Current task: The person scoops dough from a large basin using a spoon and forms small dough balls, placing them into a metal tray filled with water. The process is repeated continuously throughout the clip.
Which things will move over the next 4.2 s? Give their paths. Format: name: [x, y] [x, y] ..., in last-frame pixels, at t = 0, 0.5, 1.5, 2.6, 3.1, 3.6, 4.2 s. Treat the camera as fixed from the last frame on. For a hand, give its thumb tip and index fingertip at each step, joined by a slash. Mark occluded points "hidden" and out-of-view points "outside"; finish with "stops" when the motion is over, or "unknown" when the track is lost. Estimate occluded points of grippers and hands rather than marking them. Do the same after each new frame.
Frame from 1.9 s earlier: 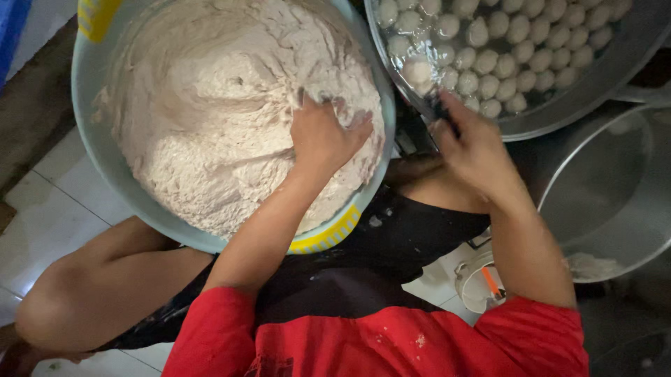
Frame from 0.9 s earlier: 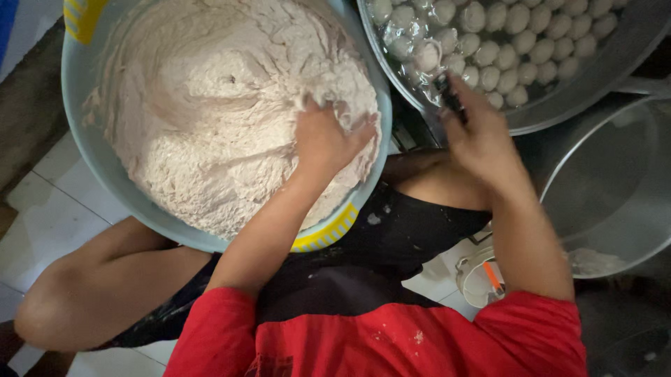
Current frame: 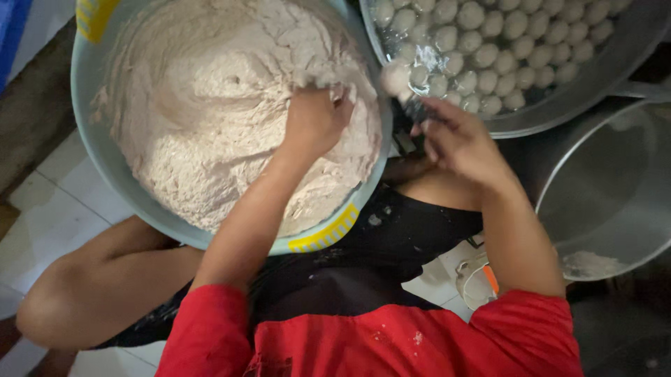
scoop spoon with black handle: [408, 98] [462, 51] [454, 77] [447, 84] [384, 130] [457, 53] [396, 117]
left hand: [353, 96]/[342, 98] [370, 115]/[357, 111] [382, 115]/[357, 104] [376, 112]/[358, 105] [369, 128]/[348, 110] [363, 133]/[332, 107] [377, 111]/[363, 103]
right hand: [429, 127]/[418, 100] [468, 82]/[476, 53] [465, 106]/[469, 71] [453, 111]/[458, 84] [404, 156]/[391, 128] [463, 85]/[479, 55] [409, 143]/[411, 113]

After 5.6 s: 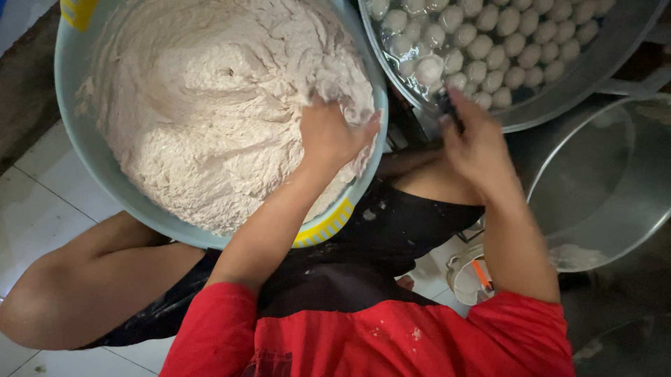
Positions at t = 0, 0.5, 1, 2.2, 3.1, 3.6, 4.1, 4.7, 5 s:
scoop spoon with black handle: [439, 91] [388, 122] [453, 72] [387, 124] [389, 123] [429, 96] [386, 122] [456, 52] [418, 98]
left hand: [377, 120]/[347, 108] [371, 114]/[356, 106] [348, 76]/[310, 37] [361, 117]/[350, 95] [369, 122]/[355, 107] [373, 109]/[355, 101] [358, 111]/[354, 97] [373, 122]/[342, 98] [378, 103]/[364, 93]
right hand: [444, 114]/[452, 88] [402, 144]/[399, 113] [455, 102]/[462, 68] [410, 149]/[399, 124] [408, 149]/[398, 121] [437, 126]/[441, 97] [407, 147]/[394, 127] [467, 80]/[478, 53] [436, 122]/[434, 105]

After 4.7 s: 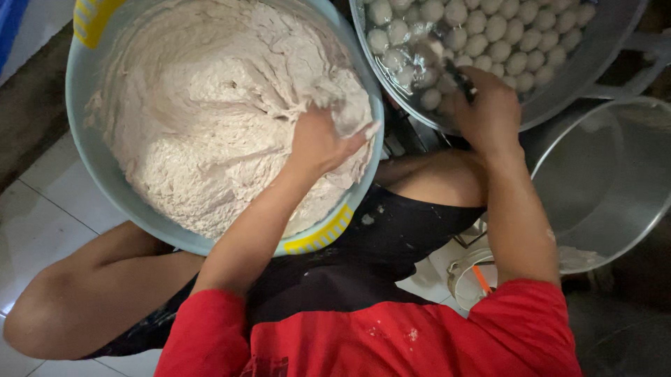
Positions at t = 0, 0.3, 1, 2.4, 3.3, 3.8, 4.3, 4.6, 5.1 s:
scoop spoon with black handle: [447, 63] [412, 106] [431, 89] [379, 132] [380, 131] [435, 72] [425, 88] [381, 121] [429, 84]
left hand: [370, 130]/[339, 107] [374, 111]/[361, 103] [375, 125]/[348, 110] [370, 125]/[358, 120] [368, 122]/[362, 113] [360, 123]/[341, 83] [371, 106]/[359, 97] [368, 117]/[362, 101] [373, 119]/[351, 110]
right hand: [458, 88]/[468, 63] [430, 129]/[428, 113] [446, 114]/[448, 87] [399, 156]/[390, 127] [400, 155]/[391, 129] [445, 97]/[446, 64] [434, 114]/[434, 99] [402, 145]/[398, 118] [441, 106]/[442, 79]

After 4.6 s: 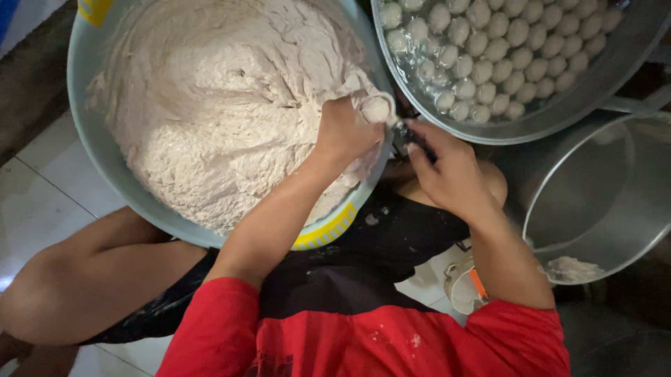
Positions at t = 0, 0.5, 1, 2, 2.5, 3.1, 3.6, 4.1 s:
scoop spoon with black handle: [394, 123] [446, 86] [394, 126] [383, 133] [447, 63] [457, 63] [384, 124] [451, 73]
left hand: [380, 116]/[374, 99] [384, 119]/[362, 108] [379, 121]/[379, 105] [372, 125]/[368, 107] [275, 115]/[226, 106] [373, 107]/[358, 94] [372, 121]/[363, 98] [376, 102]/[358, 89]
right hand: [414, 148]/[412, 120] [456, 110]/[460, 82] [412, 154]/[410, 125] [401, 156]/[398, 129] [455, 89]/[458, 63] [456, 97]/[464, 73] [407, 152]/[395, 127] [460, 107]/[458, 77]

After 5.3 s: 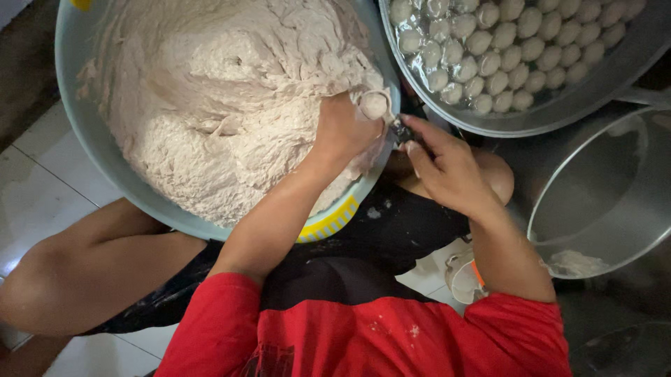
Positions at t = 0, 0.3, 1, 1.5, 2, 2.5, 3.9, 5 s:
scoop spoon with black handle: [391, 120] [409, 101] [406, 106] [435, 78] [397, 119] [428, 89] [452, 88] [478, 79]
left hand: [381, 113]/[370, 86] [376, 109]/[351, 79] [383, 104]/[364, 77] [384, 117]/[353, 101] [382, 116]/[368, 90] [360, 95]/[311, 63] [392, 114]/[354, 93] [396, 111]/[371, 93]
right hand: [412, 145]/[406, 115] [433, 131]/[422, 108] [426, 141]/[421, 109] [450, 115]/[451, 85] [417, 148]/[412, 119] [444, 118]/[434, 96] [460, 117]/[465, 91] [486, 105]/[492, 72]

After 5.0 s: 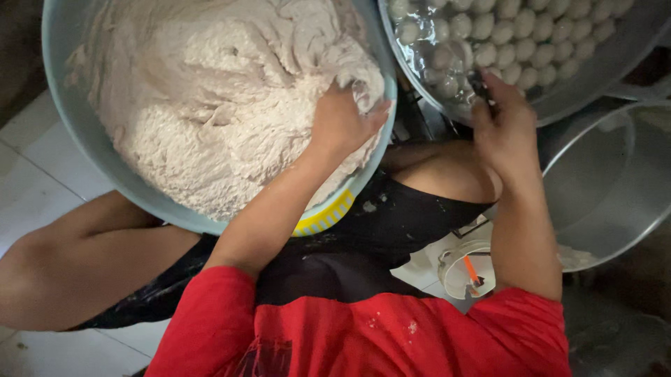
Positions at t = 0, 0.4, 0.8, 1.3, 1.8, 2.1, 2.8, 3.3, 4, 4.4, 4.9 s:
scoop spoon with black handle: [470, 73] [393, 118] [448, 86] [401, 118] [433, 85] [472, 47] [410, 104] [448, 84] [398, 118] [470, 65] [388, 122]
left hand: [390, 105]/[364, 87] [384, 116]/[374, 99] [395, 116]/[364, 95] [387, 114]/[370, 93] [366, 105]/[322, 66] [367, 116]/[328, 98] [392, 102]/[376, 87] [393, 113]/[362, 98] [386, 115]/[372, 100] [387, 109]/[367, 91] [378, 116]/[365, 101]
right hand: [478, 99]/[483, 67] [410, 148]/[406, 115] [453, 117]/[462, 82] [419, 151]/[415, 119] [449, 113]/[445, 88] [476, 79]/[489, 47] [428, 136]/[427, 107] [460, 109]/[466, 79] [418, 146]/[407, 117] [475, 90]/[481, 53] [406, 149]/[393, 123]

